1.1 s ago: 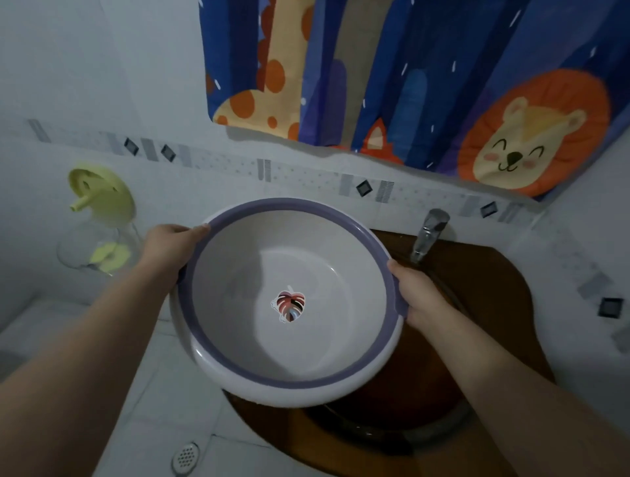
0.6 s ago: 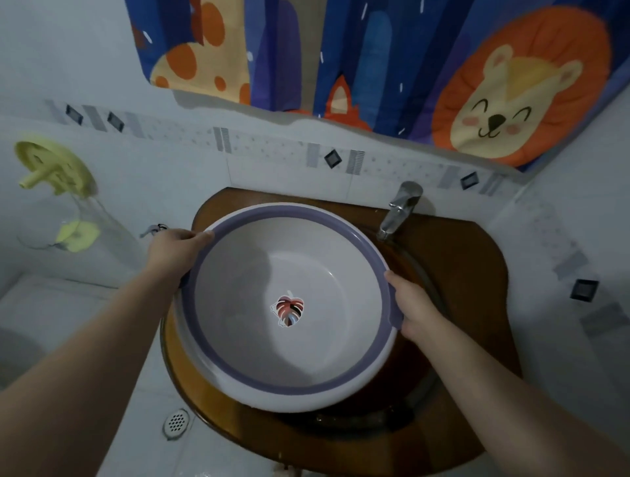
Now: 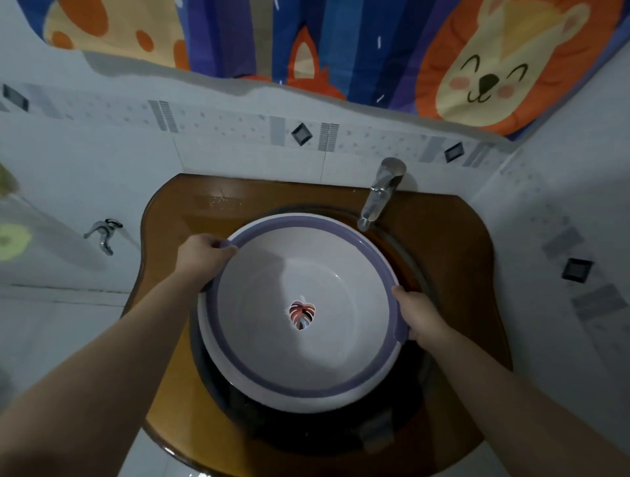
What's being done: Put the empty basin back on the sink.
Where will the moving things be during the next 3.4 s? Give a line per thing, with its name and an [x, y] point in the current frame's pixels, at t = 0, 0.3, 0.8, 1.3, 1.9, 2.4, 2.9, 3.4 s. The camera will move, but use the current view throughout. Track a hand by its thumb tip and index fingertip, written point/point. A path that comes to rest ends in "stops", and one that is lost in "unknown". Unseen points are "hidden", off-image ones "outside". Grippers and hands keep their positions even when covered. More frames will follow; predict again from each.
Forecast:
white basin with purple rim: [301, 311] [312, 312] [312, 312] [317, 313] stops
left hand: [234, 244]/[231, 249] [252, 245]/[245, 253] [251, 253]/[243, 252] [241, 268]/[239, 262] [237, 284]/[234, 271] [239, 274]/[236, 259] [240, 281]/[235, 266] [239, 282]/[238, 266]
right hand: [393, 287]/[387, 304] [391, 313]/[398, 311] [386, 312]/[410, 289] [400, 299]/[407, 269] [399, 290]/[402, 274] [397, 300]/[402, 273] [398, 293]/[405, 266] [399, 296]/[403, 268]

